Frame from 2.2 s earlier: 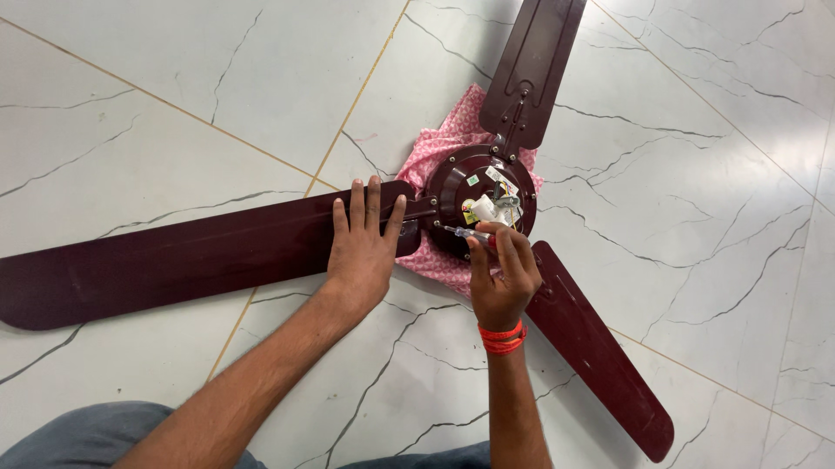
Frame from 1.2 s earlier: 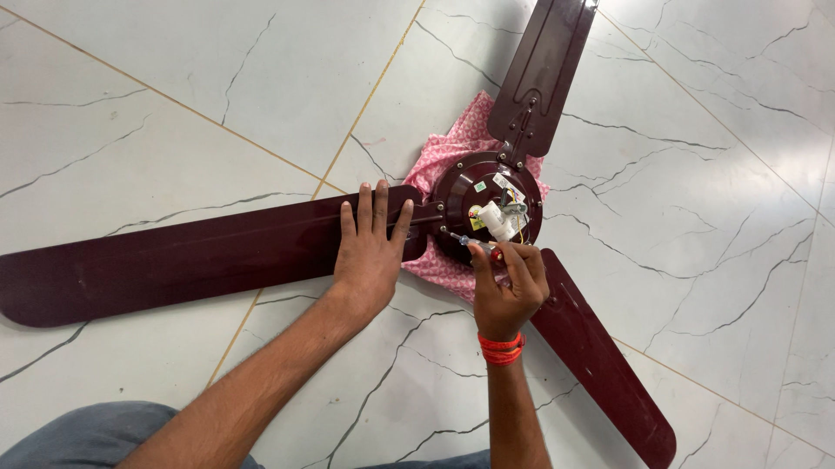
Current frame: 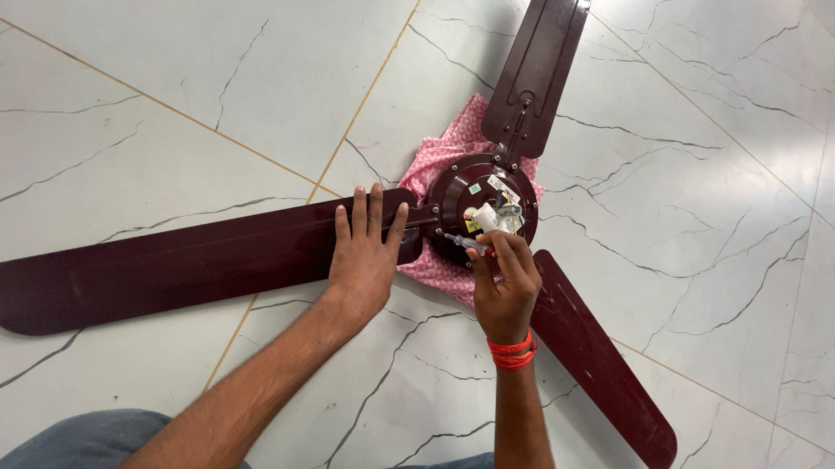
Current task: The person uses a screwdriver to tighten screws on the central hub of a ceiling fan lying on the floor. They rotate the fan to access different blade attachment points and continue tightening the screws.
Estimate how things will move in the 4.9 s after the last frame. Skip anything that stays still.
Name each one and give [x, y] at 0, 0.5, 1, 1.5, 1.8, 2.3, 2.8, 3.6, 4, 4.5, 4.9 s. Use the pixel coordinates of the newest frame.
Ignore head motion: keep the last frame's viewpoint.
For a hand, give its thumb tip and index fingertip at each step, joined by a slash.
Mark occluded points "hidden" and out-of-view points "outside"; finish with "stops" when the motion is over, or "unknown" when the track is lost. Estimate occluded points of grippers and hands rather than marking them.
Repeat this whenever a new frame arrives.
left hand: [373, 268]/[400, 205] [375, 270]/[401, 206] [374, 269]/[402, 205] [375, 271]/[402, 206] [374, 270]/[401, 206] [376, 269]/[402, 206] [374, 268]/[402, 205] [374, 270]/[402, 206] [399, 272]/[400, 206] [373, 267]/[412, 200] [372, 270]/[414, 200]
right hand: [469, 249]/[483, 229] [471, 247]/[489, 239] [470, 247]/[487, 240] [470, 248]/[486, 239] [469, 249]/[487, 238] [469, 249]/[487, 239] [468, 252]/[484, 237] [467, 243]/[481, 237] [469, 231]/[468, 236] [473, 240]/[485, 254] [484, 248]/[492, 251]

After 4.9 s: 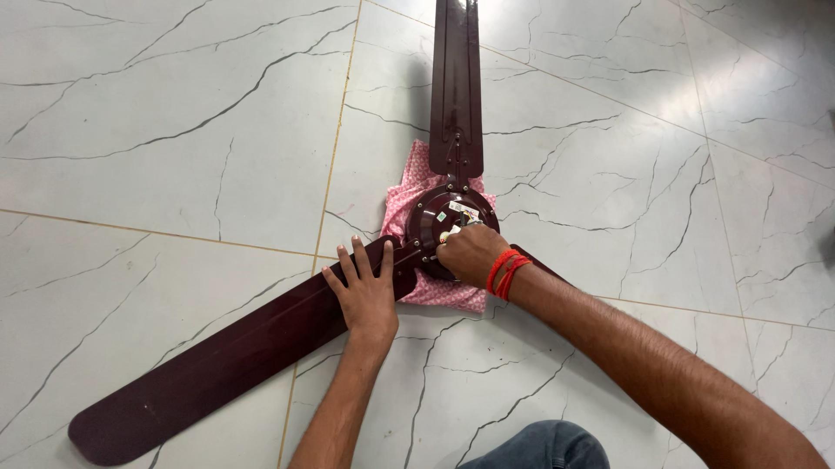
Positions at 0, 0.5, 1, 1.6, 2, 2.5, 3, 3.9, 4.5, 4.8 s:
small screwdriver with clear handle and red cap: [437, 258] [438, 256] [439, 258] [438, 256] [434, 240] [432, 238] [427, 240] [417, 237] [406, 233] [409, 233]
left hand: [372, 312]/[385, 241] [377, 313]/[385, 242] [374, 310]/[385, 241] [374, 309]/[385, 240] [376, 308]/[385, 240] [378, 308]/[384, 238] [377, 312]/[381, 240] [378, 308]/[382, 240] [391, 294]/[390, 247] [404, 315]/[395, 273]
right hand: [456, 258]/[463, 258] [441, 256]/[454, 255] [444, 264]/[460, 264] [450, 256]/[457, 256] [441, 245]/[453, 247] [439, 241]/[450, 242] [434, 244]/[448, 246] [428, 235]/[437, 231] stops

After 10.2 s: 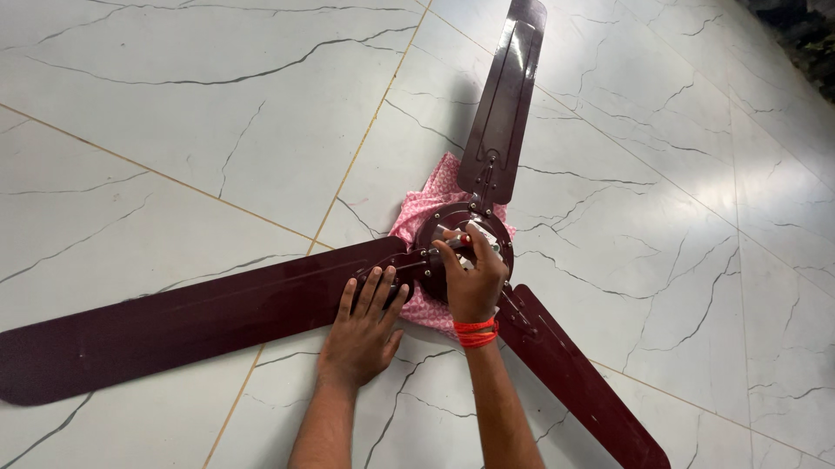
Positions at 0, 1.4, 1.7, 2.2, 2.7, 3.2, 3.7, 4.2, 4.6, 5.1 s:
right hand: [439, 241]/[462, 222] [461, 256]/[465, 238] [447, 256]/[460, 239] [444, 254]/[461, 238] [448, 256]/[461, 235] [452, 260]/[459, 246] [454, 255]/[472, 238] [446, 258]/[452, 248] [458, 255]/[469, 238] [448, 258]/[464, 243]

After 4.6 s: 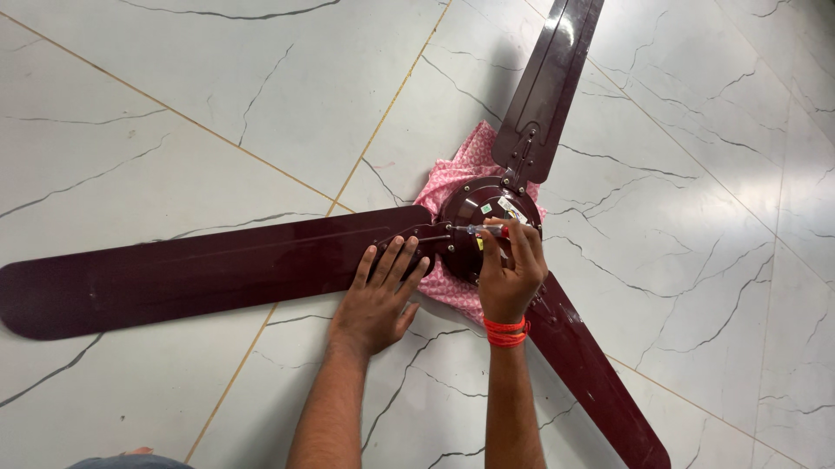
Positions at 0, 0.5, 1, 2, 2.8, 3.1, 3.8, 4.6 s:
small screwdriver with clear handle and red cap: [481, 231] [479, 232] [480, 231] [484, 229] [479, 240] [482, 243] [506, 270] [484, 260]
right hand: [485, 228]/[500, 211] [474, 230]/[494, 216] [480, 232]/[500, 206] [484, 230]/[506, 204] [476, 245]/[494, 239] [479, 248]/[497, 237] [505, 275]/[519, 261] [484, 263]/[501, 246]

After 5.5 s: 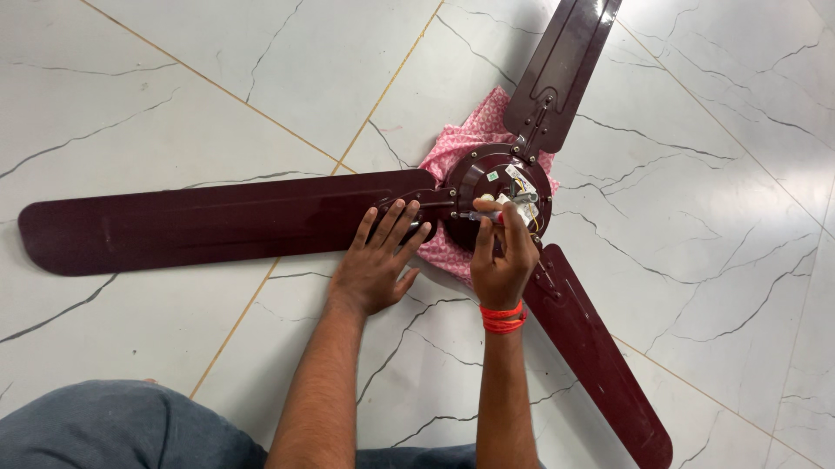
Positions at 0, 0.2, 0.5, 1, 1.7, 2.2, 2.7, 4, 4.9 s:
right hand: [482, 217]/[502, 193] [478, 217]/[501, 203] [483, 219]/[497, 198] [484, 220]/[503, 207] [491, 223]/[508, 202] [481, 223]/[501, 208] [484, 222]/[501, 208] [491, 225]/[509, 208] [476, 223]/[494, 215]

